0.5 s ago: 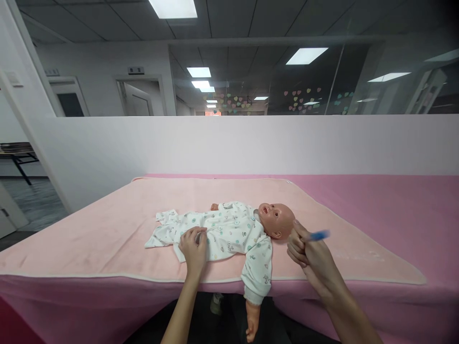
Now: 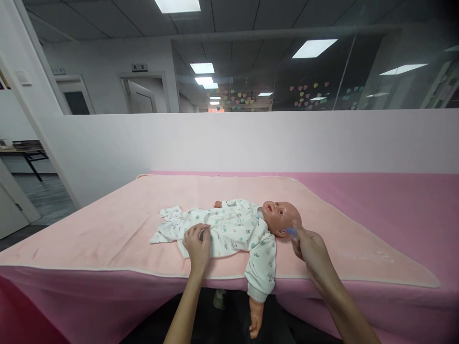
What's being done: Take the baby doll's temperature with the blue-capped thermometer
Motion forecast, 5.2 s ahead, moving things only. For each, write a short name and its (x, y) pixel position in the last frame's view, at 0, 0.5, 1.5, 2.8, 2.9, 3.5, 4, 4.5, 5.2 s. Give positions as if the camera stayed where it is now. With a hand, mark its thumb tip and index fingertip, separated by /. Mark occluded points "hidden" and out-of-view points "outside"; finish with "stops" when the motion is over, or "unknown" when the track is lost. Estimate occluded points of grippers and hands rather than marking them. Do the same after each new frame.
blue-capped glass thermometer: (294, 233) (278, 244) (278, 247) (288, 251) (303, 252) (296, 246) (300, 247) stops
left hand: (206, 230)/(211, 228) (206, 230)/(211, 228) (206, 230)/(211, 228) (206, 229)/(210, 227) (207, 229)/(210, 227) (262, 238)/(271, 237) (260, 222)/(262, 216) (254, 219)/(256, 219) (252, 217)/(251, 223)
right hand: (293, 221)/(305, 245) (291, 220)/(304, 246) (296, 225)/(310, 248) (304, 232)/(307, 246) (317, 235)/(319, 247) (312, 234)/(317, 244) (302, 227)/(303, 228) (262, 216)/(255, 212) (258, 220)/(254, 209)

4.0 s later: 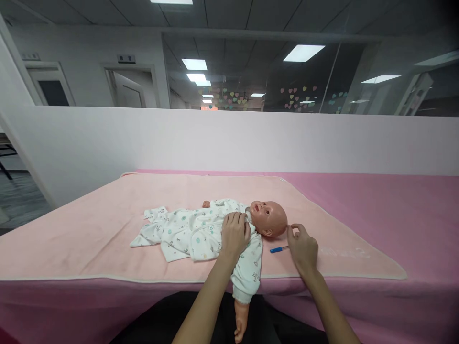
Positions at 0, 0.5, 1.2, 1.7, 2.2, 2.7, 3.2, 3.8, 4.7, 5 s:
left hand: (247, 223)/(249, 218) (241, 220)/(243, 220) (239, 218)/(238, 225) (238, 219)/(238, 223) (233, 224)/(236, 217) (225, 225)/(227, 224) (223, 222)/(226, 221) (224, 223)/(225, 223) (225, 225)/(228, 227) (225, 225)/(228, 226)
right hand: (288, 227)/(289, 228) (249, 218)/(242, 213) (245, 221)/(242, 210) (245, 219)/(243, 210) (249, 218)/(247, 212) (237, 224)/(232, 216) (229, 223)/(226, 221) stops

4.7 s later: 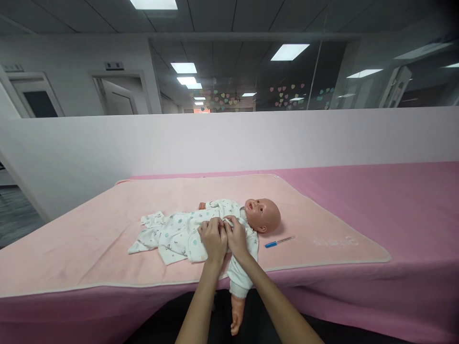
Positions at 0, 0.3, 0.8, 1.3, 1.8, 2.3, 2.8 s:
left hand: (221, 225)/(224, 227) (221, 225)/(224, 226) (223, 225)/(224, 220) (212, 229)/(215, 225) (207, 232)/(211, 231) (207, 232)/(210, 227) (205, 232)/(208, 225)
right hand: (227, 223)/(223, 220) (227, 222)/(224, 221) (228, 221)/(225, 222) (226, 221)/(223, 221) (220, 230)/(212, 226) (214, 235)/(207, 225) (213, 234)/(209, 232)

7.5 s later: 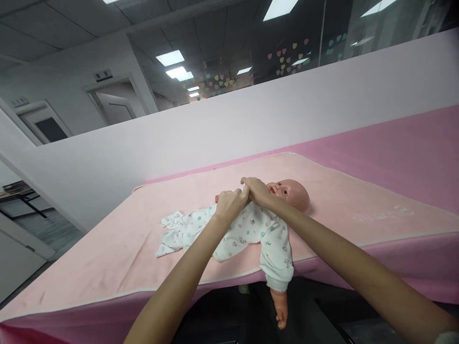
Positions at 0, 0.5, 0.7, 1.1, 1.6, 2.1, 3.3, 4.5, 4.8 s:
blue-capped glass thermometer: (280, 211) (261, 203) hidden hidden hidden hidden hidden hidden hidden
left hand: (242, 197)/(244, 191) (220, 226)/(232, 221) (243, 192)/(244, 188) (234, 189)/(232, 197) (235, 193)/(235, 198) (228, 192)/(229, 200) (229, 200)/(228, 193) (233, 199)/(229, 196) (233, 197)/(230, 196)
right hand: (244, 190)/(240, 188) (268, 198)/(262, 203) (275, 176)/(269, 177) (282, 174)/(276, 183) (285, 176)/(281, 180) (285, 177)/(280, 181) (286, 176)/(281, 180) (286, 177)/(278, 180) (295, 167)/(288, 166)

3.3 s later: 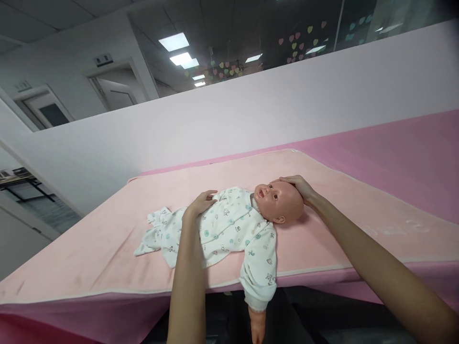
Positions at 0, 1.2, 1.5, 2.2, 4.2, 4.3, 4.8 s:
blue-capped glass thermometer: hidden hidden hidden hidden (226, 147) (232, 124) (214, 141)
left hand: (217, 201)/(218, 193) (221, 199)/(219, 195) (222, 198)/(219, 196) (222, 199)/(221, 195) (229, 183)/(232, 183) (237, 188)/(240, 188) (252, 207)/(252, 206)
right hand: (280, 178)/(274, 183) (279, 180)/(271, 183) (292, 168)/(285, 167) (280, 177)/(274, 185) (246, 143)/(247, 152) (255, 125)/(250, 134) (245, 137)/(241, 143)

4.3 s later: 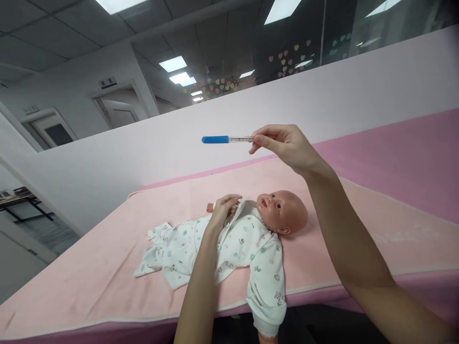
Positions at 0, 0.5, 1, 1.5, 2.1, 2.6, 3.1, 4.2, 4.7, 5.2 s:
blue-capped glass thermometer: (231, 140) (215, 157) (213, 162) (239, 219) (306, 246) (310, 247) stops
left hand: (240, 199)/(242, 199) (256, 218)/(256, 217) (254, 216)/(253, 215) (254, 215)/(254, 215) (251, 212)/(256, 212) (242, 202)/(247, 201) (240, 204)/(245, 199) (246, 219)/(250, 205) (246, 220)/(248, 204) (247, 228)/(251, 206)
right hand: (253, 140)/(250, 147) (244, 151)/(241, 156) (243, 154)/(238, 155) (264, 200)/(260, 204) (327, 238)/(328, 235) (244, 221)/(244, 218) (253, 224)/(247, 220) (247, 222)/(245, 212) (249, 225)/(241, 218) (250, 226)/(244, 221)

